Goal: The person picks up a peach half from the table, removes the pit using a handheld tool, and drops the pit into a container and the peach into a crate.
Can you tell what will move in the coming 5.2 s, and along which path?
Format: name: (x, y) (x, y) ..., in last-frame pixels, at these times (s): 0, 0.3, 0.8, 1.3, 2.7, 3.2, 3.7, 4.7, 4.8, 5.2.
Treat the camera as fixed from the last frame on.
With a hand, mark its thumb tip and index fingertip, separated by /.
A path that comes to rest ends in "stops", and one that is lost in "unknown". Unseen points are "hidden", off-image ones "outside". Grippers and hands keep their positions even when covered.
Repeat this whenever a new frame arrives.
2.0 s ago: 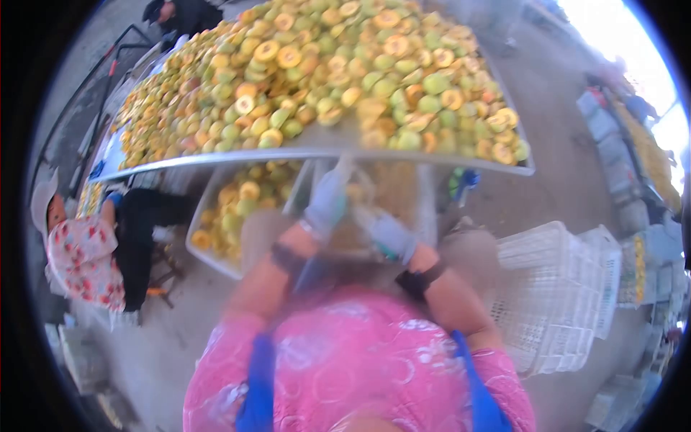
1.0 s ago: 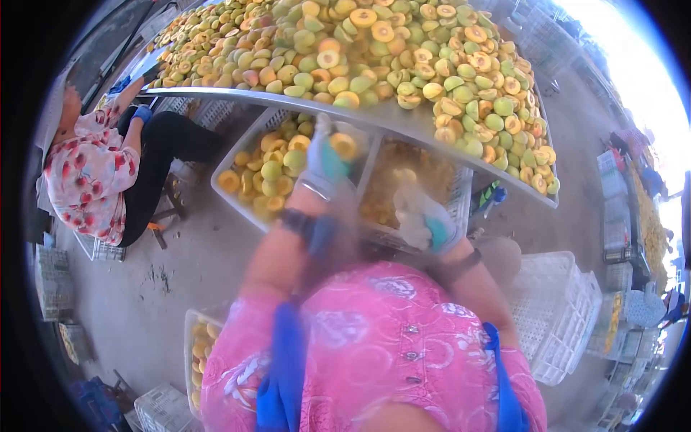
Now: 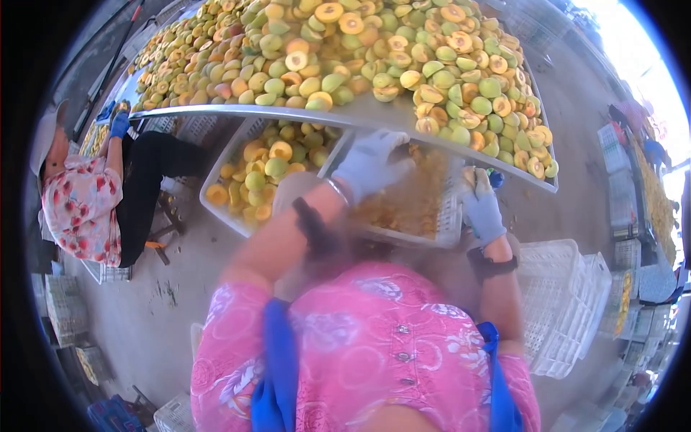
small metal pitting tool: (470, 175) (477, 169) (465, 168) (406, 162) (396, 175) (396, 176) (394, 173) hidden hidden hidden
yellow peach half: hidden hidden (413, 107) (386, 145) (397, 162) (396, 163) (392, 160) (384, 176) (384, 179) (345, 179)
left hand: (410, 166)/(405, 138) (443, 130)/(427, 111) (406, 100)/(408, 98) (369, 134)/(386, 128) (384, 140)/(403, 149) (389, 144)/(401, 145) (383, 145)/(397, 145) (382, 140)/(396, 169) (383, 144)/(390, 178) (332, 144)/(363, 176)
right hand: (463, 182)/(468, 175) (474, 171)/(474, 175) (462, 172)/(461, 175) (411, 175)/(409, 176) (397, 180)/(386, 186) (397, 181)/(384, 186) (394, 182)/(386, 179) (387, 188)/(391, 214) (381, 190)/(385, 216) (356, 193)/(355, 216)

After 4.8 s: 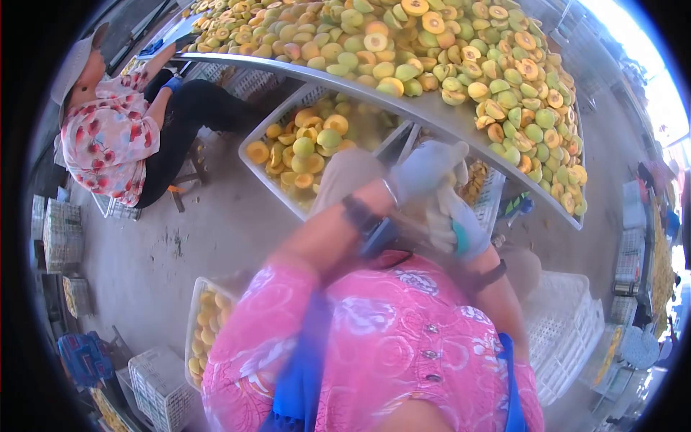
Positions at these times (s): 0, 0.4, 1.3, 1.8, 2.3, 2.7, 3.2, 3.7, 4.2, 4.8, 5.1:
small metal pitting tool: hidden hidden hidden hidden hidden hidden hidden hidden (490, 166) (474, 139) (466, 138)
yellow peach half: (451, 176) (421, 166) (463, 172) hidden hidden hidden hidden hidden hidden hidden hidden
large yellow peach half: hidden hidden hidden hidden (413, 3) (427, 34) (442, 75) (485, 103) (469, 129) stops
left hand: (460, 144)/(457, 177) (418, 130)/(438, 168) (460, 162)/(464, 156) (488, 138)/(486, 136) (473, 101)/(477, 99) (467, 99)/(471, 102) (453, 91)/(456, 90) (473, 106)/(466, 89) (456, 110)/(482, 117) (473, 131)/(478, 119) (465, 121)/(471, 117)
right hand: (447, 186)/(446, 210) (427, 182)/(425, 203) (470, 196)/(478, 182) (506, 139)/(511, 121) (418, 23)/(423, 0) (419, 25)/(420, 6) (447, 85)/(449, 73) (484, 114)/(485, 116) (491, 168)/(484, 164) (474, 150)/(471, 151) (462, 150)/(464, 144)

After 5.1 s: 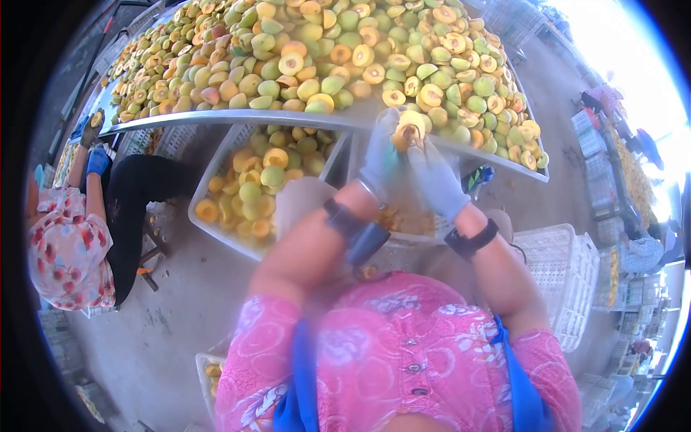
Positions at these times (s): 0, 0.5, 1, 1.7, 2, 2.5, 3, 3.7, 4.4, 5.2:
small metal pitting tool: (412, 137) (409, 139) (409, 150) (415, 181) (424, 187) (444, 202) (440, 189) (435, 193) (424, 202) (442, 209)
large yellow peach half: (410, 129) (411, 128) (412, 129) (429, 170) (435, 185) (415, 168) (412, 177) (423, 185) (432, 188) (448, 189)
left hand: (408, 120)/(412, 114) (404, 117)/(405, 111) (397, 113)/(408, 114) (431, 137)/(440, 161) (440, 149)/(448, 178) (398, 141)/(428, 150) (394, 152)/(418, 155) (408, 160)/(424, 164) (420, 165)/(433, 168) (427, 158)/(452, 161)
right hand: (413, 152)/(412, 143) (414, 146)/(399, 158) (409, 148)/(395, 163) (416, 182)/(408, 199) (429, 199)/(423, 218) (455, 199)/(461, 221) (445, 198)/(429, 193) (441, 206)/(433, 200) (429, 207)/(411, 211) (451, 213)/(427, 221)

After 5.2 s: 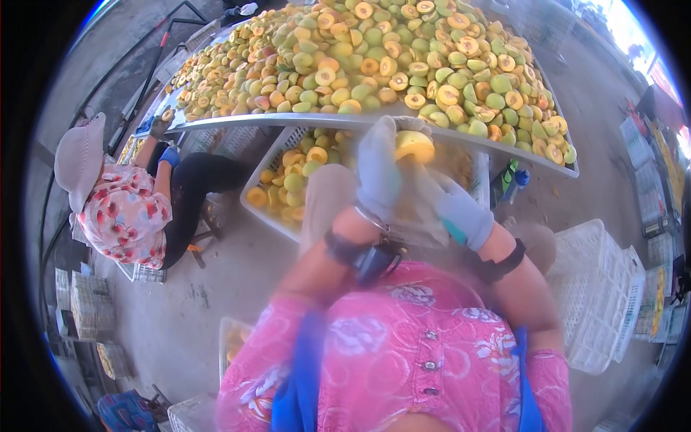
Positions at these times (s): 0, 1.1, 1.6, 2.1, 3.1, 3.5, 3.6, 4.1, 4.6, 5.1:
small metal pitting tool: (417, 170) hidden hidden hidden (421, 153) (428, 151) (431, 156) (434, 144) (453, 136) (453, 144)
large yellow peach half: (413, 148) (174, 370) (170, 370) (154, 365) hidden hidden hidden hidden hidden hidden
yellow-green peach half: (350, 108) (350, 108) (350, 108) (350, 108) (350, 108) (368, 103) (373, 101) (401, 95) (443, 127) (448, 137)
left hand: (386, 121)/(418, 126) (204, 385)/(127, 297) (194, 395)/(117, 345) (204, 431)/(104, 354) (331, 114)/(315, 100) (375, 94)/(360, 81) (375, 94)/(361, 82) (400, 94)/(401, 86) (444, 120)/(449, 119) (439, 121)/(451, 121)
right hand: (422, 171)/(406, 183) (319, 333)/(280, 283) (307, 346)/(265, 294) (305, 343)/(260, 289) (431, 173)/(432, 178) (425, 155)/(423, 161) (428, 160)/(424, 165) (434, 148)/(427, 155) (456, 143)/(448, 145) (456, 154)/(449, 154)

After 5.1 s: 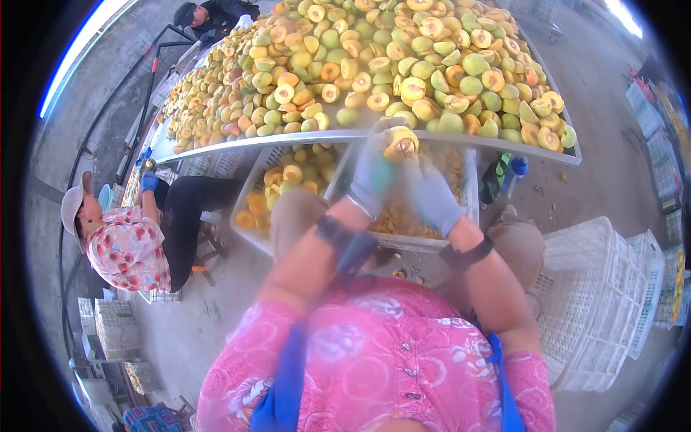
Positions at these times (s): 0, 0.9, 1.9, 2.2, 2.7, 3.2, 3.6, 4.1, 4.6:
small metal pitting tool: (408, 151) (405, 165) (362, 176) (371, 173) (382, 164) (385, 153) (401, 153) (403, 155) hidden
yellow-green peach half: (401, 144) (405, 147) (335, 152) hidden hidden hidden hidden hidden hidden
greenish peach half: (347, 117) (347, 117) (347, 117) (347, 117) (353, 116) (360, 116) (389, 143) (395, 146) (388, 153)
left hand: (384, 128)/(401, 124) (386, 119)/(410, 134) (307, 127)/(338, 132) (250, 146)/(266, 147) (357, 111)/(346, 104) (364, 118)/(364, 107) (393, 143)/(395, 125) (382, 133)/(403, 130) (375, 134)/(399, 140)
right hand: (410, 163)/(408, 162) (407, 171)/(395, 183) (384, 182)/(372, 205) (389, 174)/(372, 195) (391, 162)/(380, 181) (391, 163)/(381, 174) (403, 157)/(394, 161) (405, 163)/(395, 167) (395, 181)/(388, 183)

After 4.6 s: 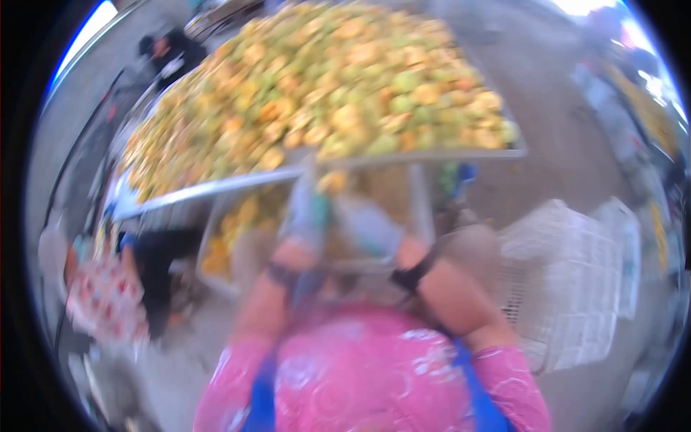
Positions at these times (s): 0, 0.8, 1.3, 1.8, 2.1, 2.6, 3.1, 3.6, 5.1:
small metal pitting tool: hidden hidden hidden hidden (334, 216) (324, 208) (329, 196) (328, 187) (344, 190)
greenish peach half: (333, 181) (340, 188) (350, 188) (355, 195) (333, 199) (248, 196) hidden hidden hidden
orange peach half: (295, 135) (295, 135) (295, 135) (295, 135) (295, 135) (295, 135) (295, 135) hidden (341, 179)
left hand: (311, 167)/(335, 169) (310, 157)/(333, 173) (316, 155)/(335, 173) (336, 157)/(354, 193) (320, 160)/(337, 194) (230, 174)/(249, 179) (289, 145)/(280, 130) (300, 133)/(302, 129) (318, 153)/(343, 167)
right hand: (335, 208)/(331, 210) (337, 199)/(335, 220) (343, 207)/(324, 212) (347, 211)/(346, 234) (342, 212)/(341, 234) (328, 213)/(328, 234) (339, 198)/(331, 218) (335, 190)/(327, 208) (343, 210)/(336, 203)

